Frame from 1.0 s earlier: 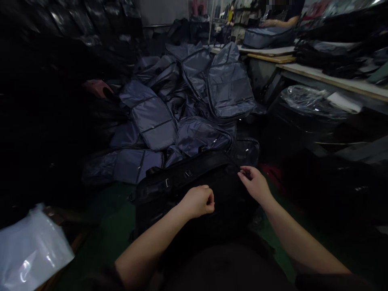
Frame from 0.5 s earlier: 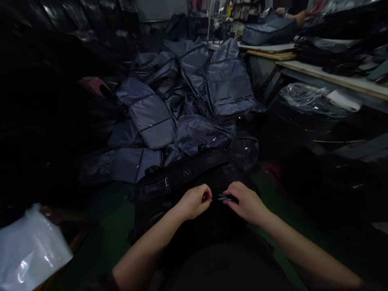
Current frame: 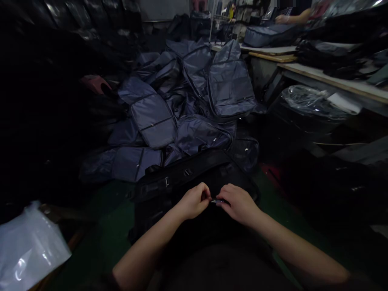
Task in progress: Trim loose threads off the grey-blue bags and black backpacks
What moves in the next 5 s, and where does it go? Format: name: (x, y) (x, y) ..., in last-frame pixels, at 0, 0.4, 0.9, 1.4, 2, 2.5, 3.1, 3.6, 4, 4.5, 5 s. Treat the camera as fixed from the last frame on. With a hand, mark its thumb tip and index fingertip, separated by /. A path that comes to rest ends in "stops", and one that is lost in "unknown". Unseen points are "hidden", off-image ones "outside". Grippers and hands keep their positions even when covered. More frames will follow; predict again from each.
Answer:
black backpack: (194, 202) (193, 202) (193, 201) (193, 201) (193, 203) (194, 206) (191, 205) (190, 208) (189, 207) (186, 206) (192, 198)
small thread snips: (218, 202) (218, 202) (218, 202) (217, 202) (243, 171) (153, 175) (150, 186) (147, 188) (152, 175) (179, 152) (238, 162)
left hand: (210, 200)/(209, 197) (209, 200)/(210, 198) (169, 172)/(169, 167) (136, 190)/(129, 191) (130, 198)/(122, 195) (143, 195)/(142, 188) (142, 189)/(144, 190) (141, 189)/(144, 190) unknown
right hand: (218, 203)/(218, 201) (217, 204)/(216, 201) (217, 207)/(214, 196) (215, 205)/(209, 192) (237, 170)/(235, 168) (148, 182)/(151, 174) (148, 190)/(153, 185) (146, 191)/(149, 189) (148, 179)/(152, 176) (173, 153)/(175, 151) (231, 163)/(238, 157)

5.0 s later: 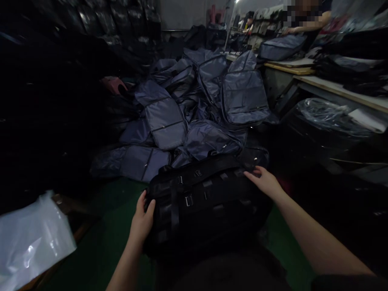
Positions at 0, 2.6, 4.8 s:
small thread snips: (255, 172) hidden (254, 128)
grey-blue bag: (215, 139) (215, 139) (152, 194)
left hand: (154, 200)/(146, 192) (230, 204)/(230, 199) (144, 187)/(150, 182)

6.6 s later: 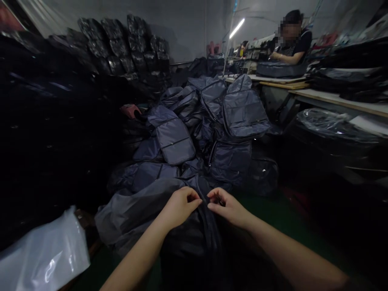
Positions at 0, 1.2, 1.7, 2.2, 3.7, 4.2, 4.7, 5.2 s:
small thread snips: (215, 200) (216, 200) (212, 198) (217, 192) hidden hidden hidden (233, 203)
grey-blue bag: (170, 218) (169, 218) (169, 219) (171, 219) (181, 182) (240, 199) (237, 199) (226, 209)
left hand: (201, 200)/(199, 202) (202, 200)/(198, 200) (201, 201)/(197, 200) (200, 193)/(193, 188) (213, 213)/(204, 189) (195, 174)/(192, 178) (200, 191)/(195, 199) (207, 212)/(206, 211)
right hand: (209, 206)/(210, 198) (209, 203)/(209, 197) (202, 202)/(202, 196) (210, 195)/(211, 195) (226, 204)/(217, 207) (241, 212)/(232, 219) unknown

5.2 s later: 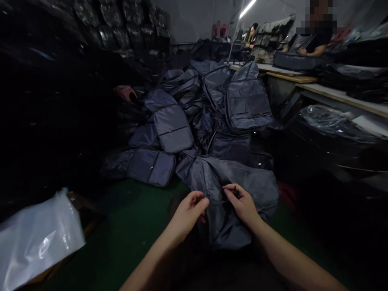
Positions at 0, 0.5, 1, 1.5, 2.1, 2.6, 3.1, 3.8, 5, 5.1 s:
small thread snips: (233, 192) (225, 190) (194, 199) (195, 199) (206, 192) (209, 193) (206, 199) (206, 195) (213, 229) (219, 223)
grey-blue bag: (227, 198) (223, 200) (221, 201) (220, 199) (217, 202) (220, 202) (221, 202) (219, 201) (219, 207) (219, 206)
left hand: (208, 200)/(207, 199) (187, 202)/(191, 204) (182, 205)/(187, 208) (182, 201)/(186, 204) (161, 197)/(154, 184) (189, 205)/(190, 205) (187, 203)/(184, 208) (170, 199)/(168, 197) (194, 240)/(192, 243) (192, 238)/(190, 241)
right hand: (225, 190)/(222, 189) (218, 194)/(216, 185) (197, 203)/(198, 199) (197, 202)/(198, 197) (198, 197)/(197, 187) (200, 197)/(200, 190) (202, 204)/(201, 197) (199, 200)/(198, 195) (209, 244)/(204, 232) (214, 234)/(208, 223)

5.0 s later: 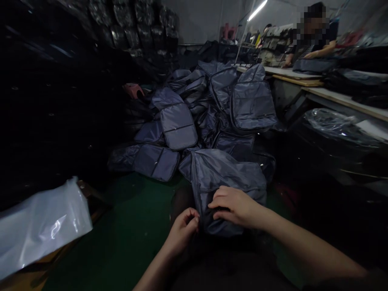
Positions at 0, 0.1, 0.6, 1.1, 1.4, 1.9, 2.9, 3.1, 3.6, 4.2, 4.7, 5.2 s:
small thread snips: (218, 207) (224, 202) (210, 209) (213, 190) (214, 179) (217, 205) (236, 172) (243, 161) (244, 154) (280, 184) (246, 182) (256, 181)
grey-blue bag: (224, 190) (224, 190) (225, 189) (224, 186) (222, 189) (225, 189) (225, 188) (229, 189) (231, 186) (233, 184) (230, 182) (227, 183)
left hand: (201, 217)/(198, 220) (199, 215)/(197, 219) (198, 215)/(196, 219) (197, 216)/(195, 214) (178, 213)/(179, 198) (201, 223)/(207, 223) (216, 212)/(218, 214) (233, 214)/(237, 216) (249, 213)/(253, 212) (237, 192)/(232, 186) (236, 186)/(237, 177) (241, 186)/(240, 182)
right hand: (215, 218)/(210, 209) (220, 210)/(214, 202) (211, 216)/(209, 210) (191, 217)/(195, 220) (208, 186)/(207, 179) (216, 214)/(211, 206) (224, 173)/(227, 166) (233, 162)/(235, 157) (239, 157)/(239, 158) (277, 180)/(274, 184) (240, 186)/(242, 179) (246, 187)/(249, 182)

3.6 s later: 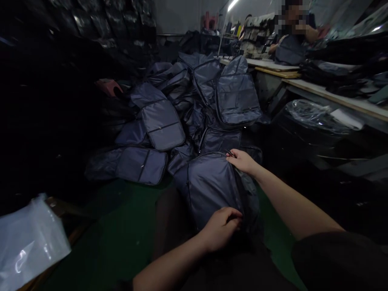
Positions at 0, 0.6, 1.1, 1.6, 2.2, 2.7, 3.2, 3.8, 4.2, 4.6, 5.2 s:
small thread snips: (231, 154) (268, 181) (235, 185) (245, 183) (234, 188) (228, 184) (239, 184) (251, 185) (236, 209) (211, 184) (197, 200)
grey-blue bag: (219, 191) (221, 189) (218, 187) (215, 188) (214, 188) (212, 187) (211, 183) (210, 180) (212, 180) (202, 195) (195, 196)
left hand: (239, 222)/(244, 219) (226, 198)/(220, 191) (225, 190)/(225, 181) (230, 190)/(229, 185) (223, 185)/(219, 185) (212, 178)/(208, 174) (206, 179)/(201, 186) (186, 192)/(184, 194) (216, 191)/(213, 184) (208, 209)/(209, 209) (193, 205)/(187, 203)
right hand: (226, 158)/(226, 159) (265, 177)/(263, 180) (229, 190)/(231, 182) (235, 190)/(238, 184) (233, 189)/(236, 185) (228, 186)/(231, 185) unknown

